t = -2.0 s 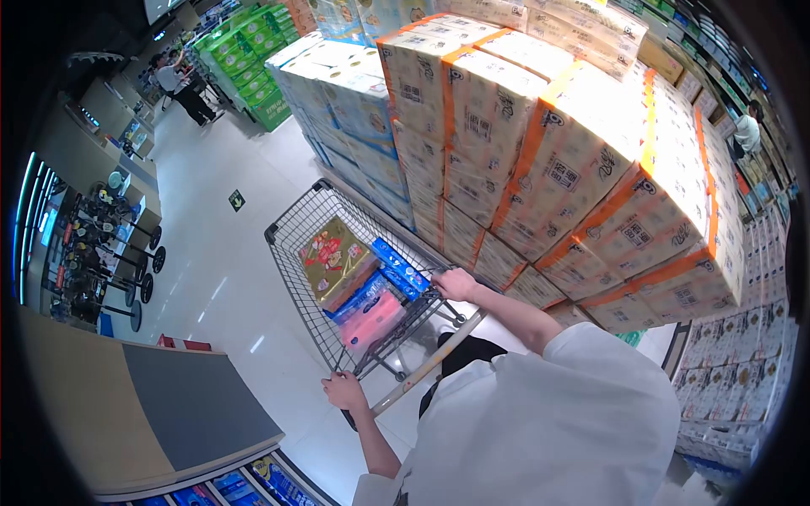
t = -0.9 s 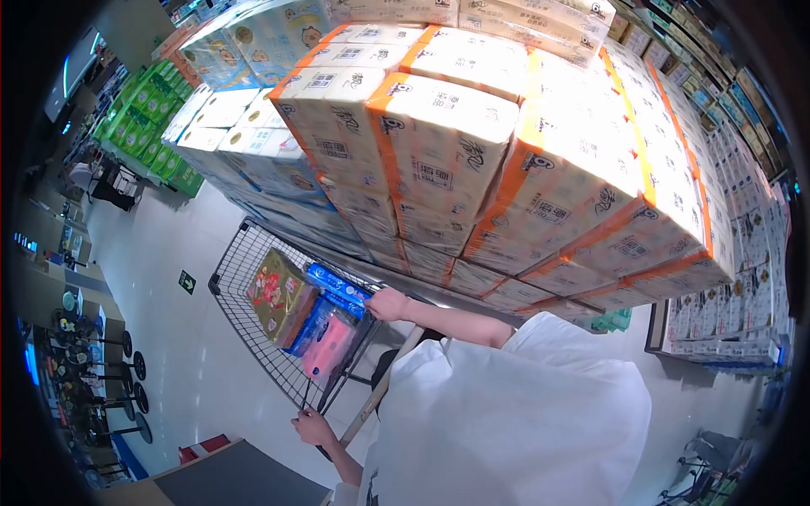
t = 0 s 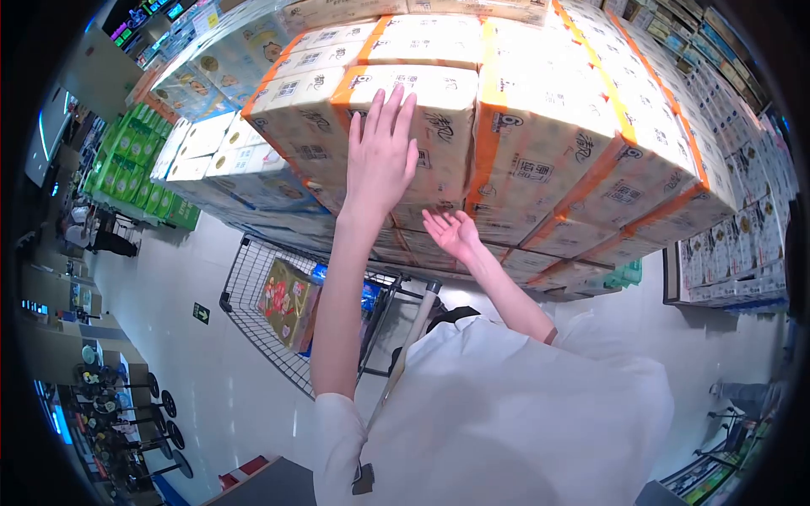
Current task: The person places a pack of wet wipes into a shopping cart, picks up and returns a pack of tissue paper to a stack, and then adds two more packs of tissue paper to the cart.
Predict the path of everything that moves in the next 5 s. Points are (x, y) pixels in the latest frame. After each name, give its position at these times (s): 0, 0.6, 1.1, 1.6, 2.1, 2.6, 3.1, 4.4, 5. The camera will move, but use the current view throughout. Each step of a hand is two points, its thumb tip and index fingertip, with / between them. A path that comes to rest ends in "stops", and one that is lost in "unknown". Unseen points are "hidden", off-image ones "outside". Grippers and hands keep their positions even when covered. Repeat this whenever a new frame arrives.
cream and orange tissue pack: (418, 142) (390, 173) (402, 236) (364, 221) (305, 241) (320, 297) (323, 301) (382, 285) (320, 291)
left hand: (410, 143)/(411, 99) (385, 202)/(389, 162) (391, 309)/(400, 297) (355, 327)/(243, 246) (196, 328)/(202, 298) unknown
right hand: (456, 210)/(438, 208) (459, 188)/(431, 181) (468, 172)/(428, 171) (394, 190)/(357, 202) (380, 196)/(355, 198) (339, 344)/(286, 282) (338, 350)/(284, 293) (392, 238)/(384, 248) (315, 292)/(331, 274)

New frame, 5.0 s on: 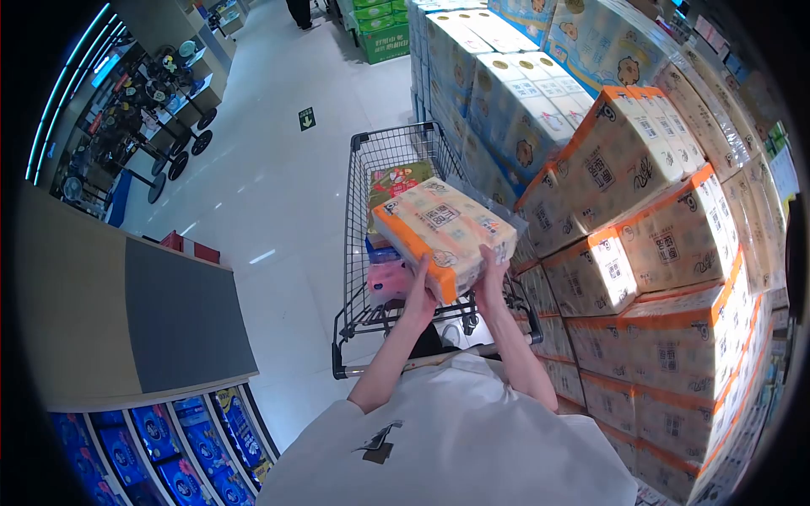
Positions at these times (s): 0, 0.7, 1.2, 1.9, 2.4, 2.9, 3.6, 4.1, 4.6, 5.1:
wire shopping cart: (411, 253) (411, 253) (438, 241) (454, 267) (403, 225) (343, 171) (297, 211) (268, 276) (259, 287) (255, 277)
cream and orange tissue pack: (445, 231) (399, 196) (406, 168) stops
left hand: (418, 257)/(419, 251) (385, 210)/(381, 209) (443, 300)/(444, 292) (432, 304)/(429, 302) (419, 282)/(414, 285) (391, 262)/(388, 267) (359, 281)/(358, 285) (333, 315)/(333, 316) (311, 324)/(311, 322) (299, 316)/(301, 314)
right hand: (484, 248)/(496, 246) (400, 236)/(408, 228) (435, 295)/(437, 284) (437, 301)/(444, 299) (419, 284)/(422, 287) (391, 256)/(397, 258) (364, 274)/(372, 274) (353, 307)/(362, 308) (312, 332)/(320, 338) (298, 328)/(304, 339)

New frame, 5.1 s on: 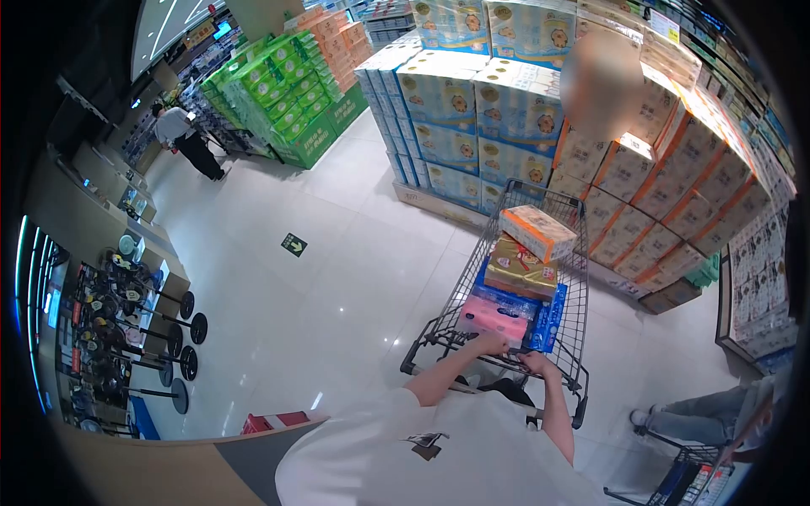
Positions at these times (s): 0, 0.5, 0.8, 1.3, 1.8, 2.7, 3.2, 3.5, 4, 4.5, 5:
wire shopping cart: (516, 293) (544, 301) (561, 299) (586, 301) (607, 292) (642, 268) (672, 266) (689, 277) (710, 294) (727, 300) (738, 303)
left hand: (507, 347)/(502, 349) (520, 343)/(518, 342) (534, 338)/(532, 336) (555, 336)/(553, 334) (578, 310)/(574, 308) (608, 252)/(609, 249) (639, 253)/(637, 248) (660, 260)/(658, 256) (685, 274)/(683, 269) (707, 282)/(704, 278) (725, 289)/(722, 286)
right hand: (516, 355)/(522, 364) (526, 356)/(526, 368) (534, 354)/(532, 368) (554, 349)/(546, 362) (569, 334)/(559, 348) (602, 300)/(594, 311) (634, 288)/(632, 298) (656, 297)/(656, 305) (686, 317)/(682, 323) (711, 325)/(704, 328) (725, 331)/(718, 333)

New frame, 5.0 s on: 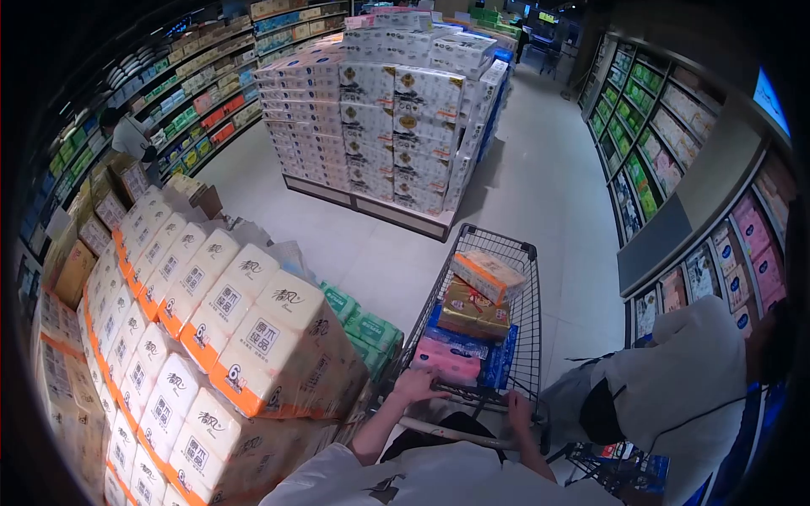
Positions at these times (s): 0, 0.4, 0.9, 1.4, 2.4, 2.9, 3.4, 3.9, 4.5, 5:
wire shopping cart: (472, 333) (476, 289) (499, 235) (510, 203) (513, 161) (522, 142) (528, 131) (530, 123) (532, 114) (533, 109)
left hand: (449, 395)/(435, 375) (464, 346)/(447, 334) (487, 284)/(472, 276) (497, 244)/(483, 239) (507, 184)/(495, 185) (517, 161)/(506, 162) (522, 142)/(513, 148) (523, 133)/(517, 138) (527, 124)/(521, 128) (528, 117)/(524, 121)
right hand: (512, 391)/(506, 398) (523, 346)/(519, 357) (535, 288)/(532, 298) (538, 248)/(536, 259) (540, 195)/(540, 205) (545, 172)/(545, 180) (549, 157)/(548, 163) (550, 147)/(549, 152) (552, 135)/(551, 140) (552, 130)/(551, 133)

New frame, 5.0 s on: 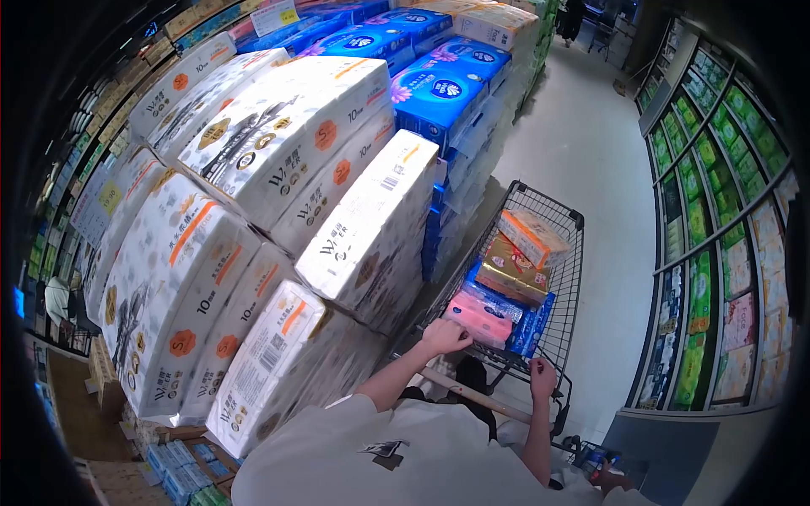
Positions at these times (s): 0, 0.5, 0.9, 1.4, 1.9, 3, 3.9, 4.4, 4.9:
wire shopping cart: (509, 288) (528, 248) (534, 230) (543, 217) (528, 203) stops
blue Vinda tissue pack: (437, 99) (437, 99) (437, 99) (437, 99) (437, 96) (548, 190) (559, 227) (552, 216) (540, 223)
left hand: (471, 338)/(461, 337) (503, 280)/(489, 284) (510, 250)/(499, 251) (507, 240)/(500, 239) (493, 164)/(498, 160) (526, 214)/(533, 213) (524, 229)/(528, 233) (531, 199)/(523, 207) (526, 206)/(503, 214)
right hand: (534, 361)/(532, 363) (560, 303)/(557, 308) (567, 273)/(563, 280) (515, 171)/(513, 156) (479, 134)/(481, 127) (598, 176)/(595, 177) (598, 214)/(589, 212) (583, 210)/(568, 217) (559, 213)/(573, 232)

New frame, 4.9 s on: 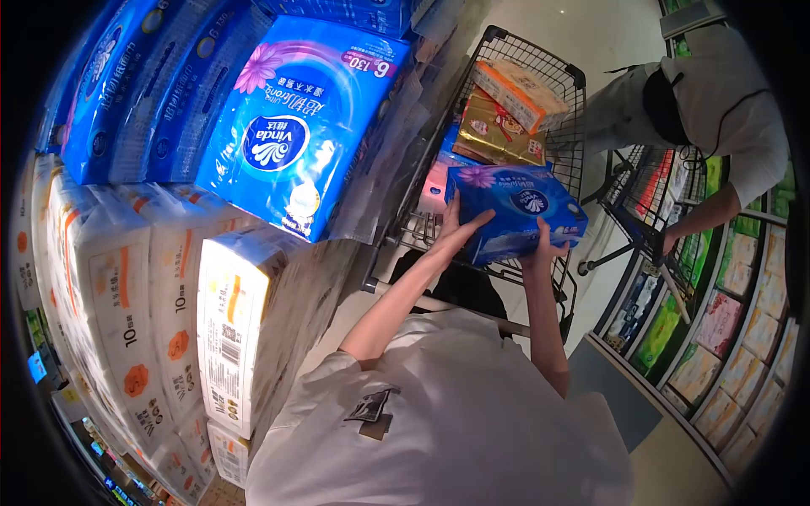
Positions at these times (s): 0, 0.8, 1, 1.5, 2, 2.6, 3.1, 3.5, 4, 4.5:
wire shopping cart: (500, 164) (500, 164) (496, 165) (495, 177) (501, 167) (528, 129) (553, 100) (558, 87) (554, 82) (558, 93)
blue Vinda tissue pack: (513, 210) (488, 191) stops
left hand: (487, 214)/(455, 194) (452, 202)/(438, 182) (442, 226)/(433, 211) (434, 237)/(424, 236) (439, 225)/(428, 222) (476, 181)/(462, 178) (519, 145)/(493, 145) (530, 127)/(502, 127) (535, 117)/(506, 121) (538, 126)/(508, 129)
right hand: (543, 219)/(560, 229) (478, 238)/(480, 229) (482, 238)/(484, 231) (482, 246)/(484, 240) (487, 235)/(489, 232) (544, 203)/(543, 212) (568, 169)/(568, 179) (576, 151)/(575, 157) (578, 140)/(578, 146) (581, 147)/(580, 151)

